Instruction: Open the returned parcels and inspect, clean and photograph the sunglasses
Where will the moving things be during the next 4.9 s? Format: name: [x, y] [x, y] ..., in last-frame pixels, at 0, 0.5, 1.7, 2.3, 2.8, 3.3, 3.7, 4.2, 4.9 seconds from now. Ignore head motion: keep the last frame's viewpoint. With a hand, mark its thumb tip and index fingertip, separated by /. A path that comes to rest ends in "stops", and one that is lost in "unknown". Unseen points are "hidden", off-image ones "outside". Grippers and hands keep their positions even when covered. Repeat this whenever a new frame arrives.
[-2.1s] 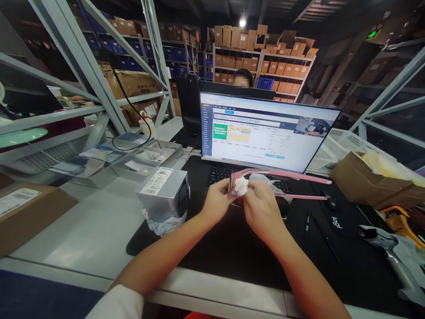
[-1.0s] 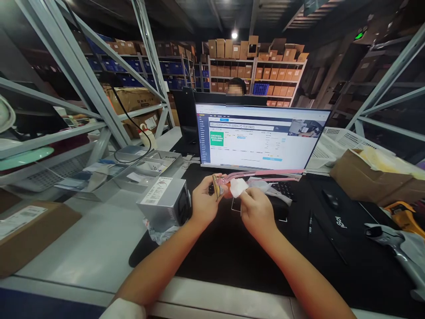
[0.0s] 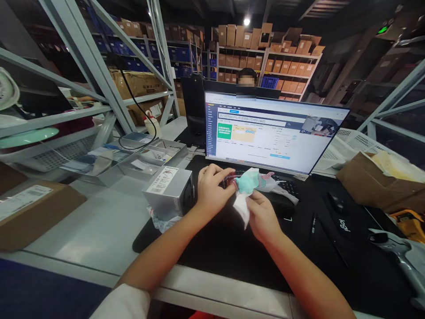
pink sunglasses with mirrored lenses: [234, 180] [236, 175] [216, 165] [249, 203] [247, 197] [241, 196] [248, 197] [249, 199] [247, 205]
white cleaning tissue: [245, 193] [284, 183] hidden [278, 198] [258, 211] [328, 183] [267, 212] [265, 209] [267, 202]
left hand: [230, 180]/[234, 171] [224, 174]/[227, 165] [217, 163]/[216, 155] [254, 202]/[260, 195] [250, 192]/[251, 189] [245, 196]/[247, 185] [252, 202]/[251, 191] stops
right hand: [241, 197]/[239, 192] [283, 177]/[286, 175] unknown

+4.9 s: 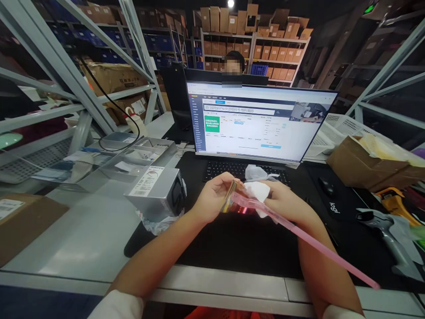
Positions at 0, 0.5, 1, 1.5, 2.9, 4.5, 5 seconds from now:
pink sunglasses with mirrored lenses: [237, 199] [236, 191] [239, 193] [242, 202] [218, 168] hidden hidden
white cleaning tissue: [258, 195] [255, 212] [253, 213] [253, 216] [332, 191] outside outside
left hand: [243, 196]/[240, 185] [242, 197]/[237, 184] [243, 200]/[238, 187] [247, 206]/[242, 191] [220, 169]/[215, 167] unknown
right hand: [254, 200]/[253, 204] [258, 195]/[261, 207] [251, 205]/[254, 203] [248, 210]/[252, 218] [322, 189]/[303, 185] outside unknown

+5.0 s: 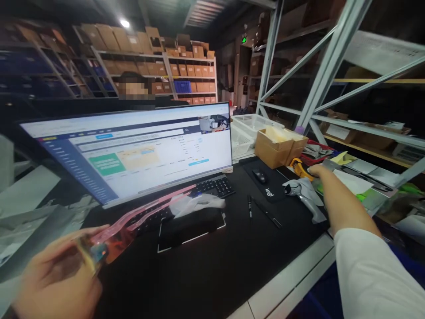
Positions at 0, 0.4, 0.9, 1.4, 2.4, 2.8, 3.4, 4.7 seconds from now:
pink sunglasses with mirrored lenses: hidden [82, 229] [86, 242] [82, 238] [156, 265] [163, 264] [126, 266] [143, 280]
narrow translucent temple sleeve: hidden hidden hidden [185, 207] [159, 228] [156, 233] [172, 216] [162, 245]

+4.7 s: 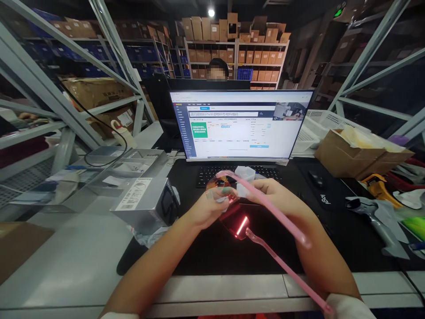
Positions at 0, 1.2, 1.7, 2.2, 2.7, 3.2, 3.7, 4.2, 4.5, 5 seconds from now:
pink sunglasses with mirrored lenses: [230, 204] [204, 179] [209, 180] [209, 182] [224, 199] [223, 202] [210, 184] [211, 201] [210, 191] [223, 191]
narrow translucent temple sleeve: [243, 189] [291, 173] [289, 175] [285, 176] [273, 171] [286, 209] [283, 190] [298, 213] [285, 212] [234, 186]
left hand: [231, 202]/[235, 195] [209, 176]/[208, 167] [214, 178]/[205, 166] [212, 177]/[205, 167] [218, 190]/[212, 178] [226, 197]/[221, 183] [213, 184]/[214, 176] [212, 190]/[211, 180] [213, 188]/[217, 180] [228, 192]/[231, 186]
right hand: [243, 195]/[250, 202] [293, 173]/[299, 182] [291, 177]/[295, 184] [286, 178]/[288, 182] [275, 171]/[274, 182] [263, 199]/[265, 212] [253, 180]/[255, 186] [253, 200]/[252, 202] [252, 207]/[248, 207] [250, 207]/[253, 219]

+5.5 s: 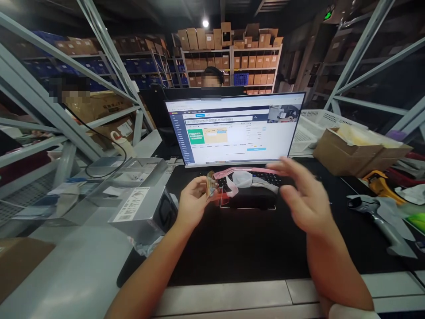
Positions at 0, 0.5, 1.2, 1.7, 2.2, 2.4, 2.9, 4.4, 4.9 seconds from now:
pink sunglasses with mirrored lenses: [220, 185] [207, 182] [211, 202] [159, 172] [167, 169] [176, 175] [224, 199] [214, 192] [187, 170]
narrow translucent temple sleeve: [232, 186] [218, 178] [220, 201] [148, 162] [157, 158] [166, 167] [232, 198] [222, 187] [191, 163]
white translucent wrapping bag: [242, 179] [242, 179] [222, 180] [210, 178] [220, 177] [237, 169] [229, 178] [221, 201] [274, 212]
left hand: [219, 189]/[212, 181] [208, 184]/[202, 176] [212, 201]/[214, 190] [163, 172]/[173, 170] [168, 168]/[176, 171] [181, 176]/[189, 177] [225, 199]/[224, 190] [210, 194]/[209, 181] [187, 176]/[183, 169]
right hand: [286, 185]/[278, 159] [249, 170]/[246, 164] [228, 184]/[223, 185] [212, 204]/[226, 170] [240, 176]/[239, 185] [252, 167]/[255, 180] [229, 188]/[231, 200] [239, 189]/[238, 194] unknown

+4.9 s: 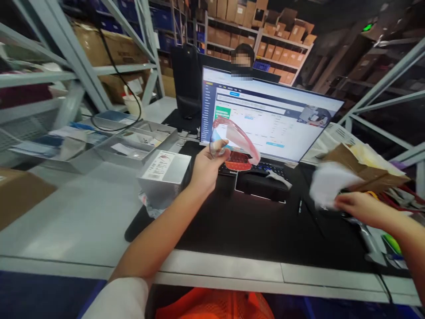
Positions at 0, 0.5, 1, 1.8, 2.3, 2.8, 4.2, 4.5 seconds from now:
pink sunglasses with mirrored lenses: [232, 145] [225, 138] [228, 145] [250, 163] [252, 166] [254, 168] [279, 215] [287, 240]
narrow translucent temple sleeve: [238, 140] [236, 135] [238, 140] [264, 163] [268, 166] [269, 167] [289, 207] [294, 233]
white translucent wrapping bag: [290, 207] [328, 225] [310, 218] [265, 199] [256, 193] [258, 188] [267, 189] [260, 185]
left hand: [233, 151]/[226, 144] [229, 148]/[226, 146] [234, 151]/[227, 146] [245, 169]/[237, 164] [250, 173]/[240, 165] [253, 178]/[242, 168] [255, 198]/[263, 197] [260, 219]/[283, 224]

